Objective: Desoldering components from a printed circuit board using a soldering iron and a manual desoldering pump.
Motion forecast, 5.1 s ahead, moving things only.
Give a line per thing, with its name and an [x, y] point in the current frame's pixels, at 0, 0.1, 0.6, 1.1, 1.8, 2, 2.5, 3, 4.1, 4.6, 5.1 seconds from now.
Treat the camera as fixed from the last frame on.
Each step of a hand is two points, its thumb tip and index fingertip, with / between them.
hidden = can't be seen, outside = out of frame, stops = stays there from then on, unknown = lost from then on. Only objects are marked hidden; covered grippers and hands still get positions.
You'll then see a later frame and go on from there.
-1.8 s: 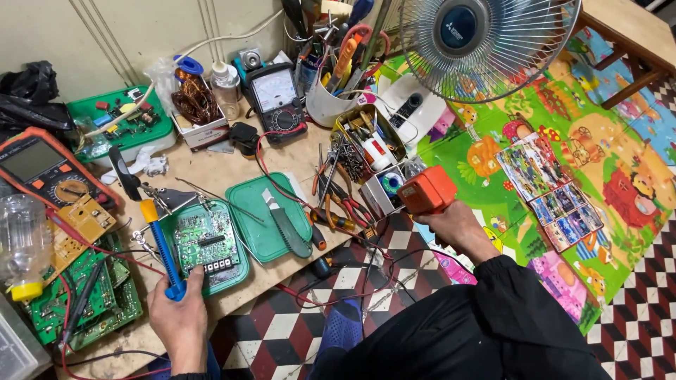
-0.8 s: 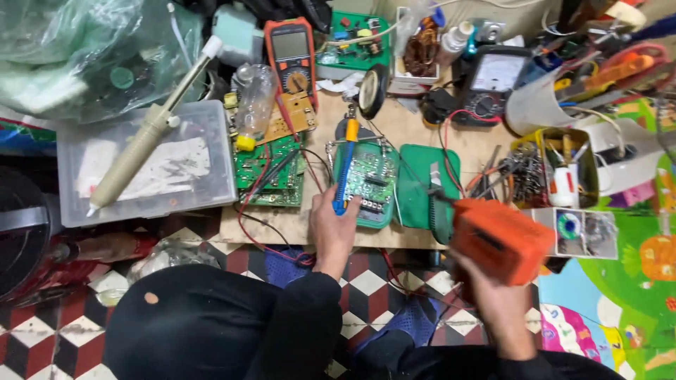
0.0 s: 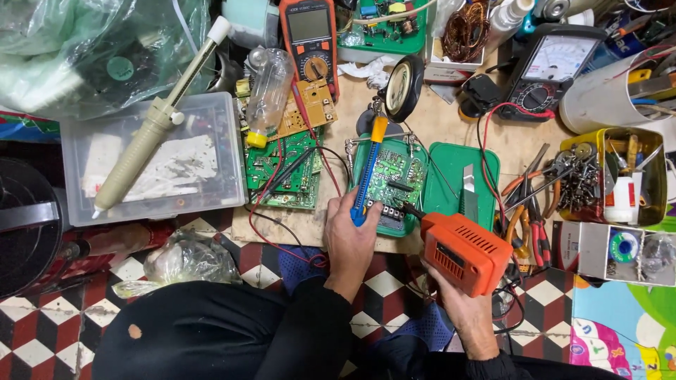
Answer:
orange soldering gun: [463, 251] [462, 251] [458, 248] [452, 252] [448, 249] [445, 249] [445, 249] [450, 243] [444, 251] stops
blue and yellow desoldering pump: [367, 179] [366, 180] [366, 180] [367, 180] [286, 188] [277, 153] [307, 139] [311, 142] [312, 139] [315, 140] [326, 141]
left hand: [379, 206]/[359, 191] [379, 207]/[359, 191] [377, 207]/[361, 191] [379, 208]/[362, 192] [314, 168]/[311, 158] [296, 118]/[292, 125] [336, 114]/[325, 120] [343, 118]/[331, 129] [347, 118]/[339, 127] [350, 118]/[339, 128] [361, 122]/[350, 130]
right hand: [427, 269]/[450, 235] [427, 268]/[448, 235] [424, 266]/[443, 233] [426, 262]/[425, 239] [422, 261]/[424, 236] [420, 262]/[423, 235] [419, 262]/[421, 235] [419, 260]/[431, 229] [417, 260]/[418, 232] stops

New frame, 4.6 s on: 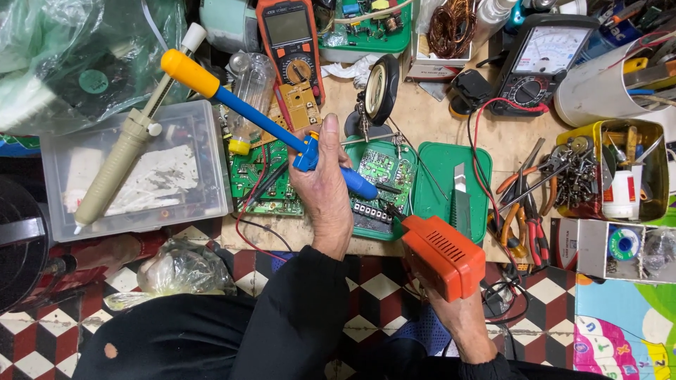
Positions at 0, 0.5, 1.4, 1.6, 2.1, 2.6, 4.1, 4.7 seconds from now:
orange soldering gun: [441, 254] [443, 255] [443, 259] [445, 256] [635, 302] [603, 315] [451, 263] [448, 262]
blue and yellow desoldering pump: [297, 147] [308, 148] [315, 156] [306, 150] [391, 345] [407, 350] [274, 171] [284, 175]
left hand: [331, 123]/[323, 133] [343, 127]/[333, 134] [357, 140]/[339, 146] [358, 140]/[328, 125] [370, 333]/[404, 303] [386, 334]/[402, 304] [325, 144]/[303, 142] [332, 152]/[313, 152]
right hand: [416, 267]/[418, 240] [415, 267]/[418, 236] [415, 269]/[413, 239] [414, 273]/[421, 236] [550, 287]/[547, 270] [518, 306]/[502, 268] [422, 274]/[432, 245] [418, 271]/[427, 241]

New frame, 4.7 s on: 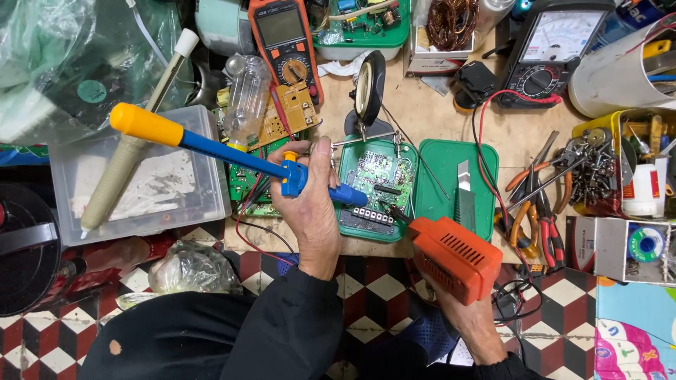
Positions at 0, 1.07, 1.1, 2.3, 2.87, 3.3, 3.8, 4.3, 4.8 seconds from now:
orange soldering gun: [452, 258] [445, 261] [445, 261] [448, 260] [448, 260] [447, 258] [448, 257] [455, 257] [509, 276]
blue and yellow desoldering pump: [279, 171] [283, 171] [284, 171] [289, 169] [298, 164] [296, 170] [299, 173] [240, 184] [228, 206]
left hand: [325, 147]/[307, 148] [329, 147]/[312, 147] [330, 147]/[313, 147] [331, 145]/[314, 146] [345, 144]/[324, 144] [345, 151]/[318, 149] [350, 155]/[323, 163] [290, 155]/[260, 143] [266, 177]/[262, 167]
right hand: [422, 267]/[431, 236] [433, 279]/[422, 247] [433, 279]/[422, 246] [419, 269]/[418, 239] [419, 268]/[418, 240] [417, 269]/[416, 240] [419, 270]/[417, 241] [422, 270]/[428, 239] [451, 279]/[483, 240]

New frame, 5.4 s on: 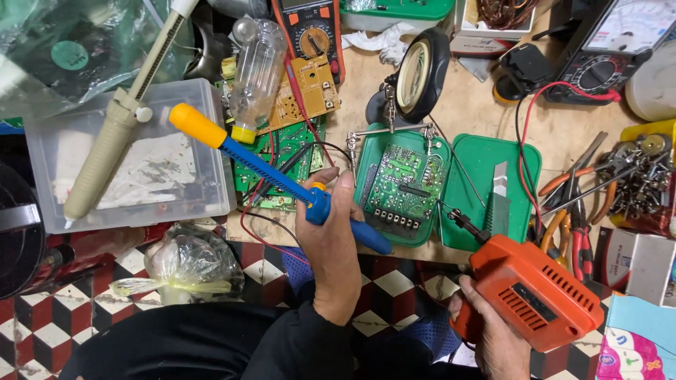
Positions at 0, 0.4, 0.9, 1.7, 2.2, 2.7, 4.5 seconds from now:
orange soldering gun: [528, 292] [526, 289] [583, 348] [560, 352] outside outside hidden
blue and yellow desoldering pump: [304, 196] [296, 192] [303, 224] [317, 237] outside outside [324, 83]
beige desoldering pump: [125, 111] [125, 111] [125, 111] [125, 111] [125, 111] hidden [111, 68]
left hand: [344, 182]/[337, 172] [338, 184]/[334, 169] [261, 200]/[282, 196] [257, 213]/[292, 213] outside [393, 1]/outside [129, 98]/[93, 70]
right hand: [469, 287]/[475, 268] [469, 290]/[463, 278] [519, 331]/[511, 314] [501, 340]/[503, 321] [588, 345]/[581, 339] outside outside

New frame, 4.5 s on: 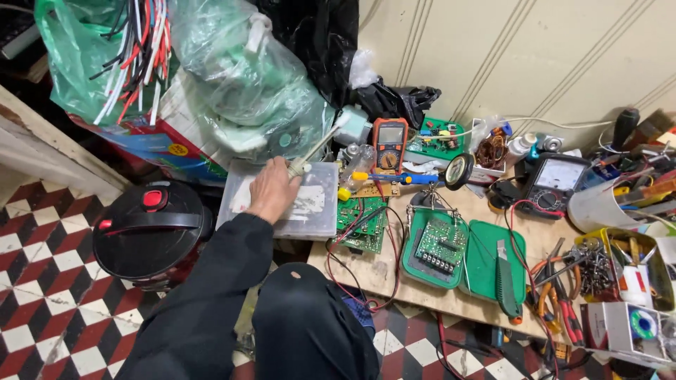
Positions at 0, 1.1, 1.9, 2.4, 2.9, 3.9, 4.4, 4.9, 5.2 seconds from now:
orange soldering gun: hidden [530, 271] [616, 286] [560, 311] [516, 332] [505, 330] [503, 329] [500, 327] [498, 328]
beige desoldering pump: [298, 167] [422, 312] [436, 301] [369, 187] [363, 218] [376, 236] stops
left hand: [299, 181]/[288, 167] [433, 321]/[439, 305] [442, 327]/[427, 285] [409, 191]/[400, 186] [397, 203]/[388, 200] [412, 216]/[405, 218] stops
right hand: [648, 289]/[644, 288] [484, 275]/[485, 265] [571, 279]/[570, 270] [522, 324]/[541, 291] [486, 343]/[498, 316] [478, 344]/[486, 316] [478, 342]/[483, 316] [476, 342]/[477, 318] [475, 340]/[473, 316]

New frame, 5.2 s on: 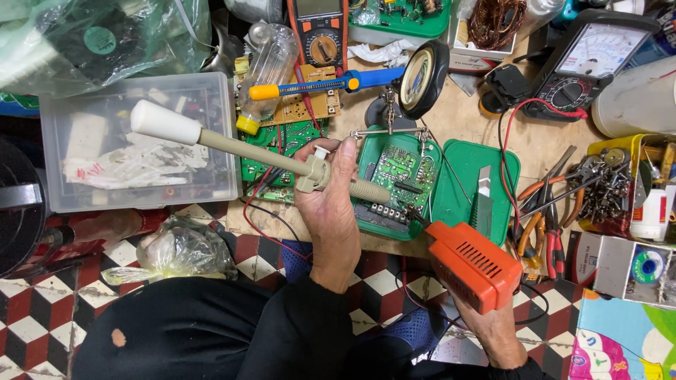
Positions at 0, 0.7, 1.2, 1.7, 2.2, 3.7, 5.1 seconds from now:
orange soldering gun: [471, 264] [476, 262] [477, 263] [474, 263] [473, 261] [610, 304] outside
beige desoldering pump: [301, 169] [301, 169] [302, 170] [299, 171] [303, 165] [442, 178] [395, 281]
left hand: [349, 151]/[338, 148] [347, 151]/[336, 148] [348, 152]/[338, 149] [345, 151]/[335, 145] [352, 148]/[340, 143] [395, 239]/[406, 187] [373, 280]/[410, 241]
right hand: [441, 276]/[442, 250] [443, 278]/[453, 248] [443, 278]/[452, 248] [444, 279]/[452, 249] [442, 279]/[451, 249] [530, 296]/[612, 260] [617, 313]/[612, 304]

